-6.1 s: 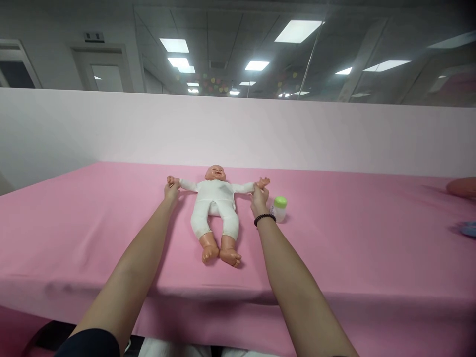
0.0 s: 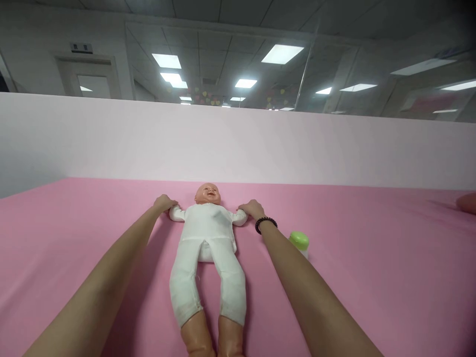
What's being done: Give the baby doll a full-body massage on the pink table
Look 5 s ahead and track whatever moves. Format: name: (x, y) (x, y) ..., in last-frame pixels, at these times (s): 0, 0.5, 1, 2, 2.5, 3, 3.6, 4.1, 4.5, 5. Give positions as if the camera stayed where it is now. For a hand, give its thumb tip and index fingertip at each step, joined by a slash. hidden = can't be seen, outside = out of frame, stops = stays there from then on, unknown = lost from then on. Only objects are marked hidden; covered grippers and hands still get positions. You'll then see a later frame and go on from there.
left hand: (179, 203)/(173, 205) (171, 241)/(173, 250) (181, 201)/(177, 203) (172, 194)/(172, 194) (176, 193)/(175, 192) (175, 217)/(179, 214) (173, 199)/(173, 199) (164, 220)/(152, 212) unknown
right hand: (239, 207)/(243, 207) (255, 246)/(256, 256) unknown

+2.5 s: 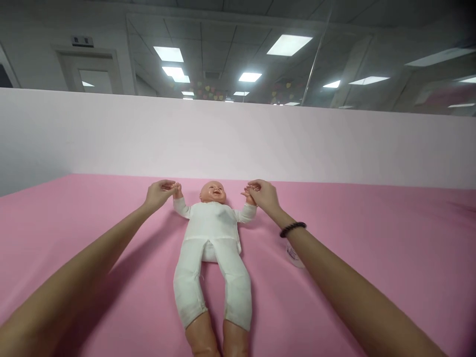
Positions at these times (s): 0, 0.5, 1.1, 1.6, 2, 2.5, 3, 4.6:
baby doll in white onesie: (212, 233) (211, 234) (211, 235) (211, 231) (209, 230) (217, 241) stops
left hand: (178, 192)/(177, 190) (178, 216)/(181, 213) (176, 197)/(176, 198) (166, 219)/(154, 210) unknown
right hand: (248, 193)/(247, 190) (253, 220)/(249, 219) (245, 204)/(249, 199) (259, 207)/(262, 206) (258, 216)/(263, 214) (229, 223)/(226, 211) (253, 211)/(261, 206) (226, 222)/(220, 211)

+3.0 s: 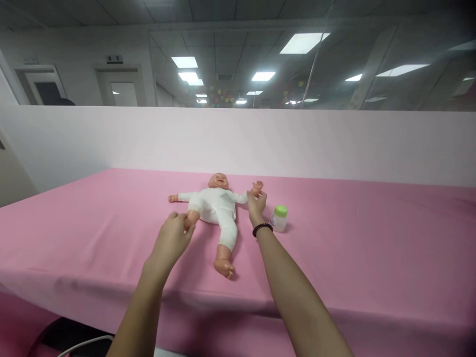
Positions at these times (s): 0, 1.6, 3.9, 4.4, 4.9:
left hand: (191, 226)/(189, 233) (210, 205)/(206, 208) (208, 207)/(206, 210) (163, 263)/(168, 244) (177, 195)/(173, 199)
right hand: (248, 192)/(255, 190) (226, 197)/(222, 190) (223, 196)/(222, 189) (255, 202)/(265, 199) (210, 266)/(225, 235)

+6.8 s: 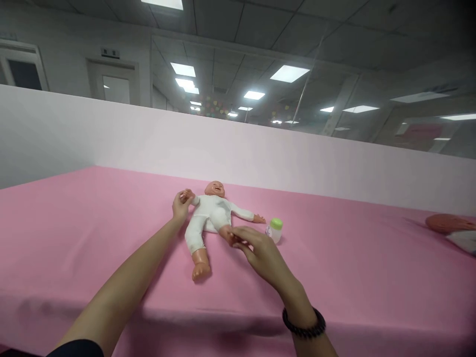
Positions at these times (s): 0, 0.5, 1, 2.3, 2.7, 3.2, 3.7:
left hand: (192, 197)/(189, 194) (178, 196)/(174, 200) (205, 208)/(207, 204) (190, 197)/(186, 194) (187, 198)/(184, 196) (204, 206)/(204, 201) (172, 202)/(164, 202)
right hand: (240, 242)/(229, 244) (249, 267)/(234, 262) (223, 228)/(214, 227) (242, 254)/(232, 245) (240, 255)/(230, 255) (221, 232)/(212, 227) (238, 278)/(230, 268)

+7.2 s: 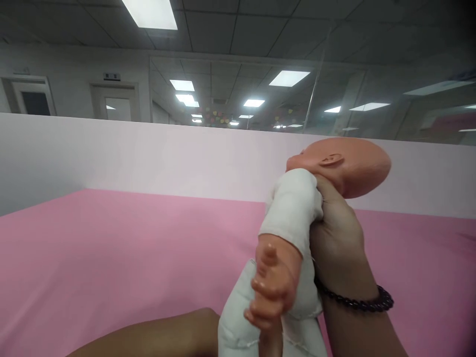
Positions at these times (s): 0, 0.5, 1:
baby doll in white onesie: hidden (234, 262) (216, 261)

